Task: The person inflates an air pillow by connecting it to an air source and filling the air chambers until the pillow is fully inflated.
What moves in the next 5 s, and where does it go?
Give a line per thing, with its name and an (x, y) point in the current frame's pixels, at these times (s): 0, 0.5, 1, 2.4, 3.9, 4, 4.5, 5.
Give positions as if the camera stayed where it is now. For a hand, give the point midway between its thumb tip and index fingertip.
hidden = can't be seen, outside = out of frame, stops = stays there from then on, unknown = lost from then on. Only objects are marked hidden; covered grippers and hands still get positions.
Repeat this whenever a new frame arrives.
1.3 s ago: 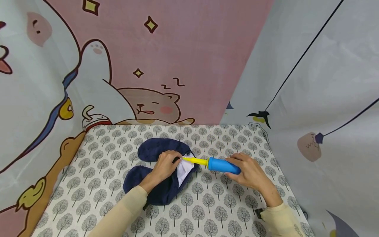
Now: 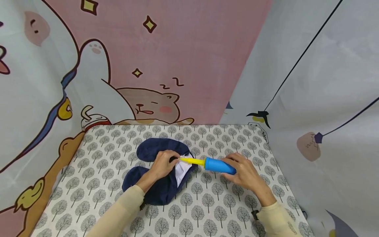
blue hand pump with yellow nozzle: (211, 164) (212, 164) (211, 163) (229, 161) (220, 161) (218, 161) (211, 160) (225, 161)
left hand: (184, 159) (194, 159) (204, 163) (204, 160) stops
right hand: (226, 168) (227, 168) (226, 168) (246, 163) (235, 162) (233, 162) (226, 163) (242, 163)

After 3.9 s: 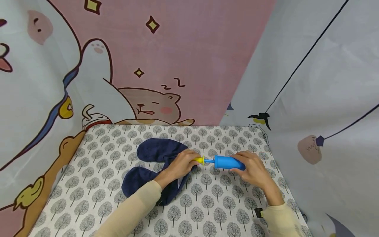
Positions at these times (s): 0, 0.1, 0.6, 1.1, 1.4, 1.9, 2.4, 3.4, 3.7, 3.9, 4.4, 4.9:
blue hand pump with yellow nozzle: (220, 162) (218, 162) (211, 162) (225, 163) (235, 164) (240, 164) (227, 162) (214, 162) (222, 162) (228, 163) (241, 163) (236, 163)
right hand: (236, 164) (233, 163) (227, 164) (242, 165) (253, 165) (258, 166) (243, 164) (230, 163) (238, 164) (245, 165) (260, 165) (254, 165)

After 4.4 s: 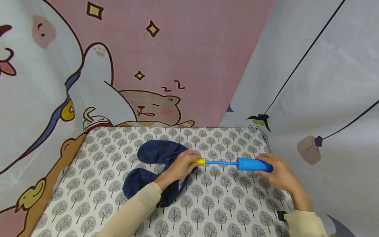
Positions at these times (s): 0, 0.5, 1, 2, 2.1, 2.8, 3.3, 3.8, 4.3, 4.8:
blue hand pump with yellow nozzle: (241, 164) (236, 164) (222, 162) (226, 163) (229, 163) (242, 164) (228, 162) (214, 163) (224, 163) (240, 164)
right hand: (260, 166) (253, 166) (238, 164) (242, 166) (246, 166) (261, 167) (244, 164) (229, 164) (240, 166) (259, 166)

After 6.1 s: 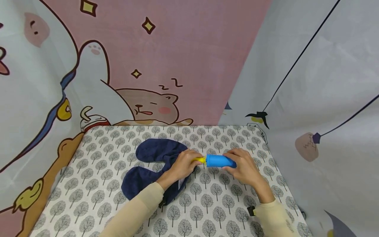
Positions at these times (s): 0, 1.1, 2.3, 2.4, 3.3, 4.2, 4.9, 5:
blue hand pump with yellow nozzle: (213, 161) (242, 162) (212, 160) (212, 160) (237, 160) (215, 159) (224, 159) (228, 159)
right hand: (228, 162) (260, 163) (228, 161) (228, 161) (255, 162) (230, 161) (240, 161) (245, 161)

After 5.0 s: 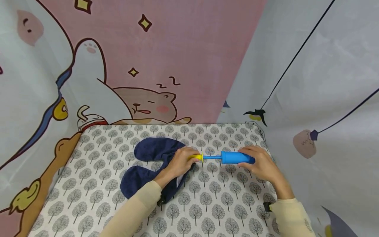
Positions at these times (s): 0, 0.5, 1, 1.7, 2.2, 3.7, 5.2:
blue hand pump with yellow nozzle: (226, 157) (238, 158) (233, 157) (214, 157) (219, 156) (218, 157) (237, 157)
right hand: (243, 159) (255, 159) (250, 159) (228, 157) (234, 157) (233, 158) (255, 159)

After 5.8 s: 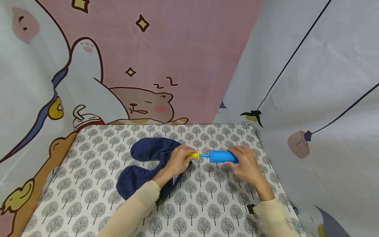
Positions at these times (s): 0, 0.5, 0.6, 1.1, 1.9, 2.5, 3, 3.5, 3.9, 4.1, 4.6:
blue hand pump with yellow nozzle: (216, 156) (208, 157) (213, 157) (232, 159) (223, 157) (208, 157) (222, 158) (235, 156) (225, 157) (221, 157) (207, 156)
right hand: (230, 157) (224, 157) (228, 157) (249, 160) (238, 158) (223, 158) (237, 158) (251, 158) (241, 158) (236, 157) (222, 157)

